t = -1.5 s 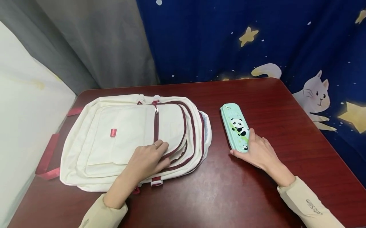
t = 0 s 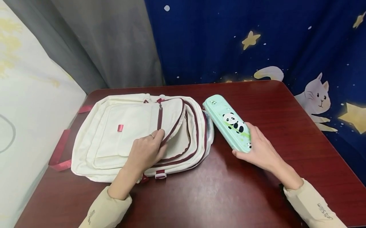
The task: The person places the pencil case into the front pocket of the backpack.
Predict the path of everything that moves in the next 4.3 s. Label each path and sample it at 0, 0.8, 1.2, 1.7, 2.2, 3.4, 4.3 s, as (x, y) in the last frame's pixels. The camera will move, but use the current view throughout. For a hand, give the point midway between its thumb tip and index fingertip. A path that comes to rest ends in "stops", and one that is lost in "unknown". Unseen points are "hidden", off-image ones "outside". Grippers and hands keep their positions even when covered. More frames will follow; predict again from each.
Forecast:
mint green panda pencil case: (229, 123) (199, 135) (194, 135) (184, 134) (179, 132) (178, 129) (179, 129)
right hand: (236, 136) (210, 146) (203, 144) (192, 139) (188, 133) (187, 123) (186, 133)

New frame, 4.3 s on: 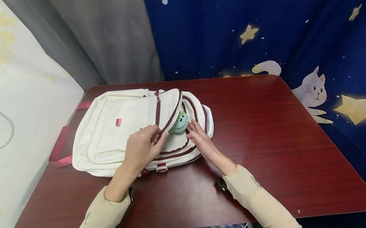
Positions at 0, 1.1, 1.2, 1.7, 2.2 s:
right hand: (186, 127) (176, 126) (175, 126) (172, 130) (184, 128)

